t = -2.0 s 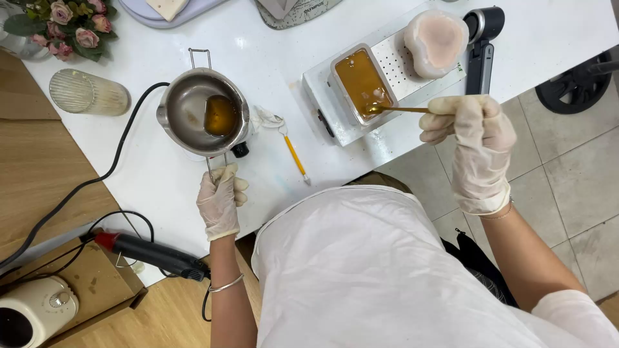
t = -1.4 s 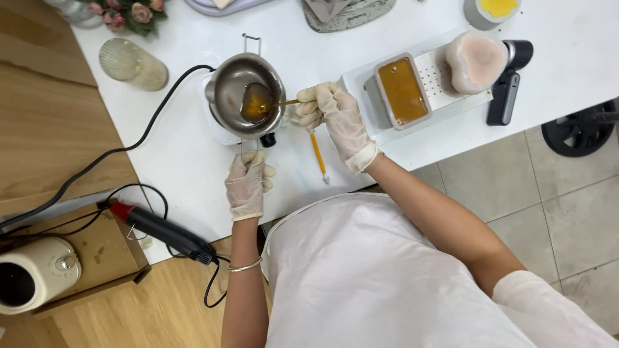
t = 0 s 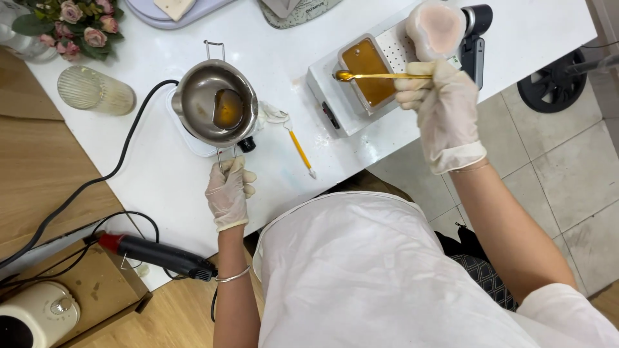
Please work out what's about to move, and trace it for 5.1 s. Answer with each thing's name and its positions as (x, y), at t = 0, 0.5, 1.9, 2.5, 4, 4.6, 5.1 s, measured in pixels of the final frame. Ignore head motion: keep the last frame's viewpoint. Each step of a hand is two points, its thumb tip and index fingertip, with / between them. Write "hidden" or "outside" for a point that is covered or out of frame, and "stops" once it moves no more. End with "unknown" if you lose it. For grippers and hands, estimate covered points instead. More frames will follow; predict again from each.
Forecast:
long gold spoon: (382, 76) (414, 90) (421, 108) (409, 111) (262, 108) (362, 68) (399, 68)
right hand: (433, 61)/(416, 67) (471, 89)/(444, 92) (467, 122)/(445, 116) (451, 127)/(428, 120) (301, 84)/(281, 99) (415, 57)/(392, 65) (455, 58)/(426, 67)

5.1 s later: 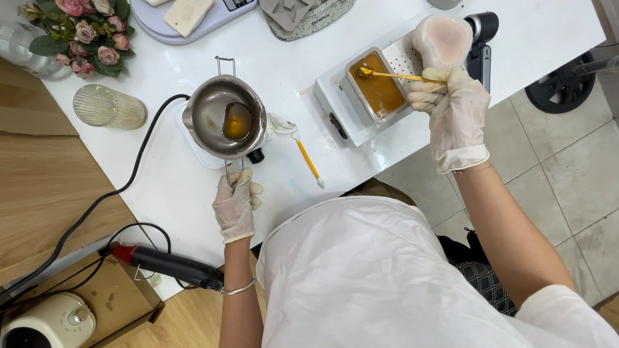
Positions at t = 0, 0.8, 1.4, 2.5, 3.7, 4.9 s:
long gold spoon: (401, 76) (395, 68) (402, 61) (263, 122) (367, 75) (405, 67)
right hand: (458, 65)/(429, 75) (459, 47)/(426, 64) (469, 38)/(440, 50) (287, 99)/(275, 114) (428, 57)/(398, 73) (475, 59)/(446, 68)

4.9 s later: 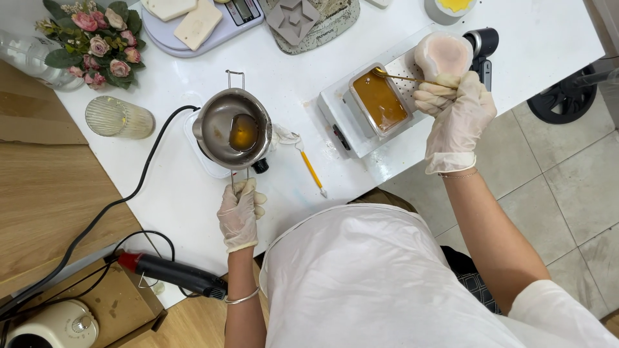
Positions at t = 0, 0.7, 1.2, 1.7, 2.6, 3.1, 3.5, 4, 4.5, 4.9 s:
long gold spoon: (408, 78) (418, 97) (317, 122) (267, 135) (313, 112) (409, 91) (412, 90) (411, 91) (417, 104) (336, 126)
right hand: (476, 72)/(448, 80) (486, 91)/(452, 101) (360, 110)/(348, 117) (291, 112)/(283, 127) (360, 90)/(342, 106) (462, 91)/(437, 93) (461, 96)/(439, 96) (463, 100)/(438, 98) (469, 118)/(445, 115) (385, 115)/(365, 126)

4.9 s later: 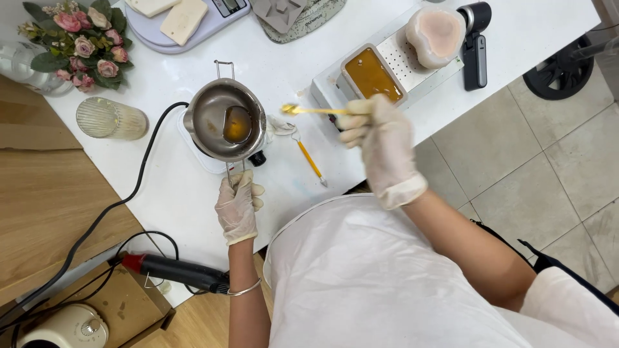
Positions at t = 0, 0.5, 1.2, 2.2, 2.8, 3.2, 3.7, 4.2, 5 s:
long gold spoon: (325, 111) (264, 121) (272, 123) (407, 84) (413, 91) (413, 91) (414, 98) (355, 110) (256, 123)
right hand: (374, 97)/(355, 110) (291, 102)/(279, 116) (307, 96)/(289, 113) (463, 87)/(431, 87) (463, 103)/(437, 97) (460, 107)/(436, 100) (460, 117)/(436, 109) (419, 105)/(387, 110) (285, 95)/(278, 114)

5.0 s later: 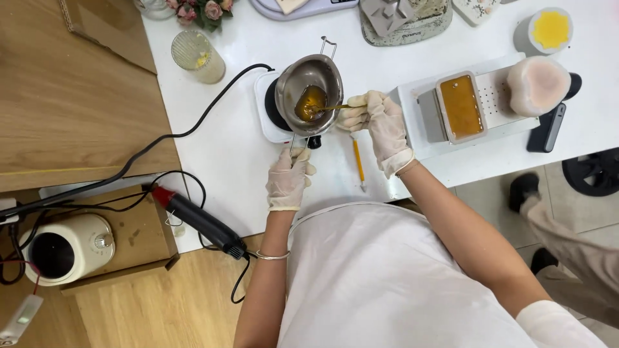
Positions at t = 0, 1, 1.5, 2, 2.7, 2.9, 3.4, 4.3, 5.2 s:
steel melting pot with wire handle: (309, 95) (307, 98) (303, 97) (304, 96) (302, 98) (301, 98) (306, 96) (305, 98) (295, 101)
long gold spoon: (332, 107) (439, 100) (478, 107) (477, 103) (487, 136) (495, 138) (425, 120) (332, 122) (468, 113)
right hand: (370, 91)/(354, 106) (487, 103)/(463, 105) (534, 115)/(504, 111) (539, 108)/(502, 111) (550, 144)/(513, 144) (557, 152)/(522, 150) (479, 142)/(449, 136) (372, 109)/(351, 117) (522, 115)/(496, 115)

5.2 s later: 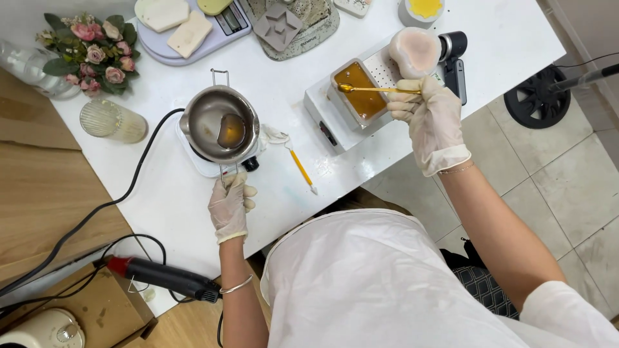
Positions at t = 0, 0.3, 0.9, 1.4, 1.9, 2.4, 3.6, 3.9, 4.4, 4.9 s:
steel melting pot with wire handle: (221, 125) (221, 125) (223, 127) (221, 122) (227, 123) (231, 123) (215, 117) (209, 114) (205, 114) (197, 120)
long gold spoon: (379, 90) (393, 92) (397, 94) (372, 94) (257, 129) (259, 132) (396, 93) (391, 96) (391, 99) (401, 95)
left hand: (242, 173)/(243, 178) (245, 174)/(243, 178) (244, 176)/(245, 180) (240, 176)/(242, 177) (245, 176)/(247, 179) (249, 176)/(250, 181) (238, 167)/(239, 173) (235, 165)/(239, 168) (235, 162)/(238, 167) (230, 169)/(232, 172)
right hand: (425, 78)/(403, 85) (445, 84)/(415, 91) (444, 96)/(419, 97) (447, 90)/(410, 95) (286, 106)/(274, 122) (287, 105)/(277, 122) (450, 76)/(426, 89) (446, 72)/(419, 92) (447, 75)/(421, 93) (459, 69)/(435, 89)

